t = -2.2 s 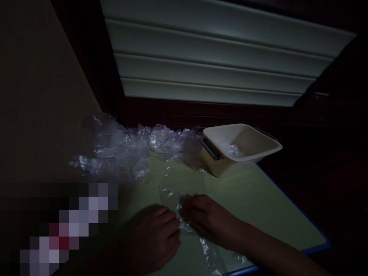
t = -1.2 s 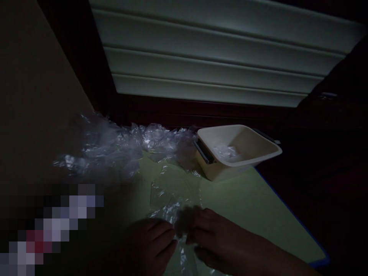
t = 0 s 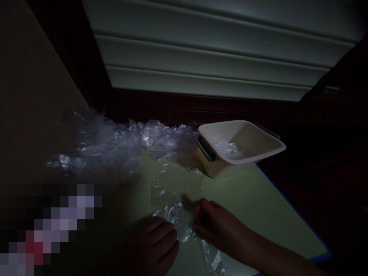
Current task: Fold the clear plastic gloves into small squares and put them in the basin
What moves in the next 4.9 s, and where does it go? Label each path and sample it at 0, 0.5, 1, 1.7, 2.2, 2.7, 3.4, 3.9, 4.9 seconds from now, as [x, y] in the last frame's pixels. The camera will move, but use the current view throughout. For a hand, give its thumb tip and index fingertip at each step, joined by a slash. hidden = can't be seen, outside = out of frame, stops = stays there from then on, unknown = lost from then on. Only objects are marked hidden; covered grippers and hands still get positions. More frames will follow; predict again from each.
clear plastic glove: [178, 213] [178, 213] [178, 212] [180, 212] [180, 210] [180, 210] [179, 209] [179, 209] [177, 203]
left hand: [179, 249]/[182, 247] [179, 248]/[183, 247] [181, 250]/[185, 246] [176, 248]/[181, 240] [170, 238]/[172, 238] [179, 257]/[182, 242] [178, 250]/[183, 243] [177, 253]/[183, 244] [178, 255]/[183, 246]
right hand: [199, 227]/[198, 221] [195, 236]/[189, 217] [196, 226]/[189, 204] [189, 227]/[183, 221] [202, 219]/[198, 223] [202, 239]/[193, 239] [198, 248]/[199, 250] [195, 247]/[199, 253] [191, 229]/[190, 224]

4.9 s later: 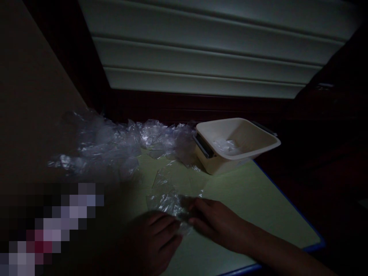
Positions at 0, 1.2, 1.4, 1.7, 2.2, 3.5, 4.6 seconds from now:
clear plastic glove: [177, 199] [178, 198] [178, 198] [178, 199] [178, 200] [179, 209] [180, 216]
left hand: [179, 247]/[183, 240] [178, 248]/[181, 241] [179, 248]/[182, 240] [178, 245]/[179, 239] [165, 218]/[169, 212] [160, 211]/[160, 211] [151, 198]/[153, 202]
right hand: [191, 223]/[190, 218] [193, 218]/[191, 213] [192, 216]/[193, 214] [191, 213]/[187, 216] [190, 226]/[181, 225] [194, 216]/[187, 214] [187, 177]/[185, 179]

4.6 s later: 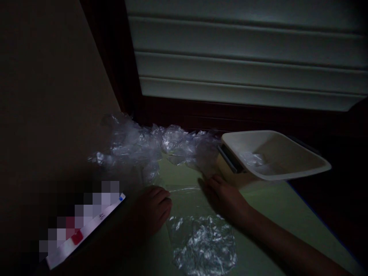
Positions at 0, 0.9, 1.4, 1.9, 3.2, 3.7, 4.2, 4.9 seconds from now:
clear plastic glove: [198, 230] [192, 227] [193, 228] [195, 231] [189, 235] stops
left hand: [170, 204]/[171, 208] [167, 194]/[167, 199] [165, 194]/[168, 196] [162, 195]/[168, 198] [166, 196]/[165, 198] [165, 196]/[165, 199] [165, 196]/[165, 198] [166, 196]/[168, 197]
right hand: [206, 187]/[203, 189] [209, 188]/[209, 177] [210, 193]/[211, 196] [214, 195]/[211, 199] [194, 208]/[187, 205] [212, 200]/[203, 198] [207, 200]/[203, 199] [209, 200]/[207, 202]

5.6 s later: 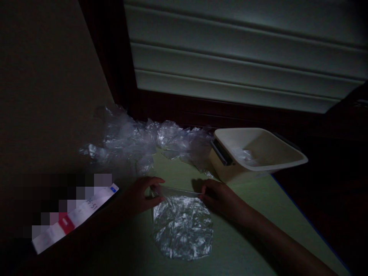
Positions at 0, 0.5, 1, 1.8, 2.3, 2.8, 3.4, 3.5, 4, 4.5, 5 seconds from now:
clear plastic glove: [183, 224] [182, 222] [185, 222] [177, 219] [176, 222] [175, 222] [174, 216] [177, 215] [181, 216] [184, 215] [188, 209]
left hand: [160, 197]/[162, 185] [159, 194]/[158, 194] [156, 198]/[160, 194] [159, 198]/[161, 206] [157, 199]/[165, 200] [140, 229]/[163, 217] [151, 247]/[164, 219] [151, 247]/[164, 219] [150, 244]/[163, 218] [156, 214]/[154, 186] [166, 204]/[166, 205]
right hand: [201, 196]/[204, 199] [203, 205]/[198, 192] [208, 202]/[206, 203] [183, 259]/[175, 211] [183, 275]/[173, 218] [192, 269]/[175, 219] [178, 250]/[175, 207] [194, 240]/[188, 204] [196, 201]/[194, 196] [203, 197]/[207, 202] [204, 201]/[205, 196]

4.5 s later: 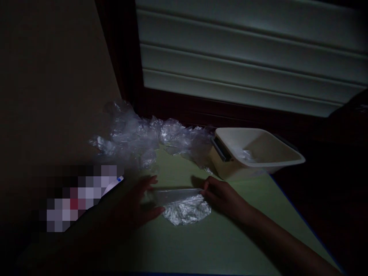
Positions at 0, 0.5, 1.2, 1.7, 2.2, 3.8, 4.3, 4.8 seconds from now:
clear plastic glove: [183, 205] [187, 201] [187, 203] [180, 202] [179, 202] [176, 202] [186, 202] [187, 199]
left hand: [157, 204]/[156, 178] [167, 195]/[167, 197] [163, 198]/[168, 203] [168, 199]/[168, 202] [156, 233]/[173, 217] [159, 240]/[172, 236] [183, 209]/[183, 211] unknown
right hand: [202, 190]/[206, 195] [202, 194]/[204, 190] [210, 198]/[205, 197] [184, 248]/[176, 206] [184, 249]/[178, 205] [191, 212]/[181, 207] [200, 203]/[189, 201] [195, 206]/[190, 205]

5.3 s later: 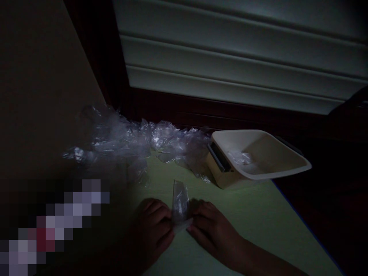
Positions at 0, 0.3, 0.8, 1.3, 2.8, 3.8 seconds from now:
clear plastic glove: [181, 209] [181, 208] [177, 207] [179, 204] [179, 209] [175, 216]
left hand: [174, 225]/[173, 235] [175, 220]/[173, 233] [174, 218]/[172, 230] [171, 224]/[181, 220] [168, 215]/[178, 218] unknown
right hand: [188, 227]/[187, 232] [188, 225]/[188, 230] [191, 229]/[181, 223] [190, 226]/[177, 221] [185, 240]/[180, 218] [190, 230]/[179, 226]

